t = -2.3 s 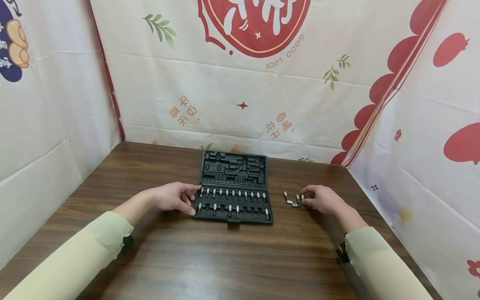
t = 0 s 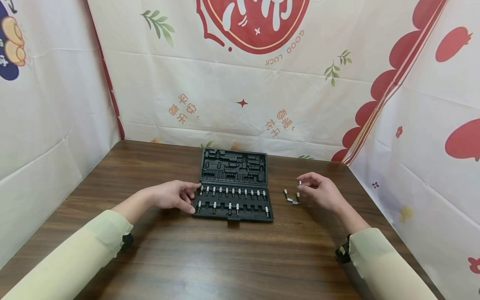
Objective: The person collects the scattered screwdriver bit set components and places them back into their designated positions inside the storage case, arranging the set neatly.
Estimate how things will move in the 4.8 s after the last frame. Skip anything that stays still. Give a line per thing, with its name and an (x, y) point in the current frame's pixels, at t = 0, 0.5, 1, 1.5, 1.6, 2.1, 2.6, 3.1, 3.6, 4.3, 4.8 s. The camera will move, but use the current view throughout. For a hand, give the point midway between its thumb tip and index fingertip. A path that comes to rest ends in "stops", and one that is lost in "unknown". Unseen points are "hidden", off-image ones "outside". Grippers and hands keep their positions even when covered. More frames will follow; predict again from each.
silver screwdriver bit socket: (300, 183) (283, 182) (259, 183) (233, 185) (229, 187) (213, 193) (207, 200) (206, 204) stops
right hand: (305, 185) (290, 182) (266, 183) (242, 186) (237, 186) (220, 194) (215, 202) (213, 204) stops

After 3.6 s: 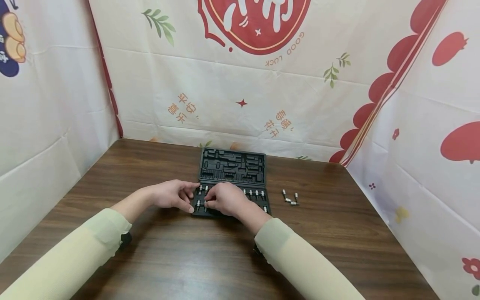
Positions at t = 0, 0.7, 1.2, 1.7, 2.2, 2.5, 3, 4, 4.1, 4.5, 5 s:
right hand: (212, 204) (213, 206) (214, 206) (218, 207) (217, 207) (214, 207) (216, 204) (222, 198) (226, 196) (253, 195) (288, 193)

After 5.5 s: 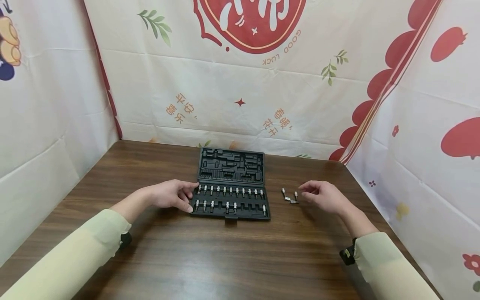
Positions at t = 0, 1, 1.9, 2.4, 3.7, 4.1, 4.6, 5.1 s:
silver screwdriver bit socket: (295, 195) (297, 196) (300, 188) (289, 181) (244, 186) (234, 188) (227, 192) (221, 203)
right hand: (308, 192) (304, 195) (308, 189) (297, 182) (252, 188) (242, 190) (234, 194) (228, 205)

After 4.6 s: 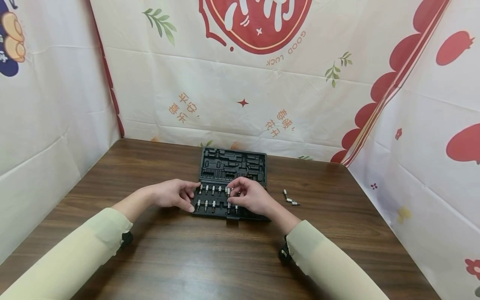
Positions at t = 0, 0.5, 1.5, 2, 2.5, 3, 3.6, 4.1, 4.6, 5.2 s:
silver screwdriver bit socket: (229, 193) (222, 203) stops
right hand: (236, 195) (229, 205) (232, 201) (232, 201) (239, 198) (261, 195) (296, 189) (305, 197) (302, 195) (292, 191)

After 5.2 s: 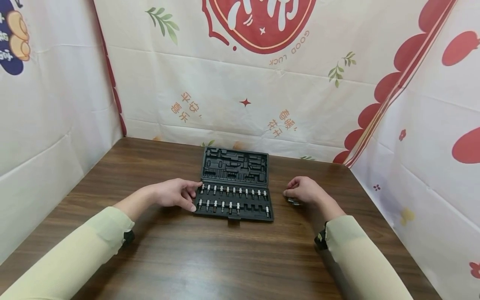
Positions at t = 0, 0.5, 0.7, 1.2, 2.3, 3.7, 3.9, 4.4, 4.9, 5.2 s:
silver screwdriver bit socket: (286, 193) (285, 192) (284, 191) (288, 181) (286, 174) (263, 182) (257, 190) (250, 201) (246, 205) (246, 205)
right hand: (294, 191) (293, 192) (293, 191) (296, 185) (292, 175) (269, 185) (264, 192) (257, 203) (253, 208) (253, 208)

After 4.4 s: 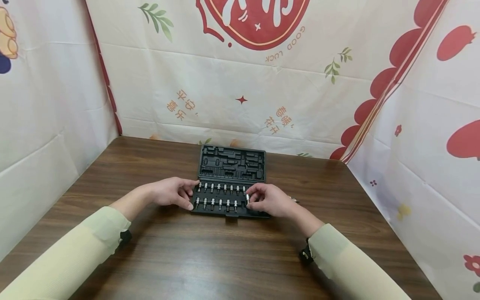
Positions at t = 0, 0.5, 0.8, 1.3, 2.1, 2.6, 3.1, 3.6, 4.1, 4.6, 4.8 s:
right hand: (255, 201) (250, 205) (250, 206) (252, 203) (253, 204) (253, 204) (252, 202) (254, 199) (278, 187) (299, 193) (303, 199)

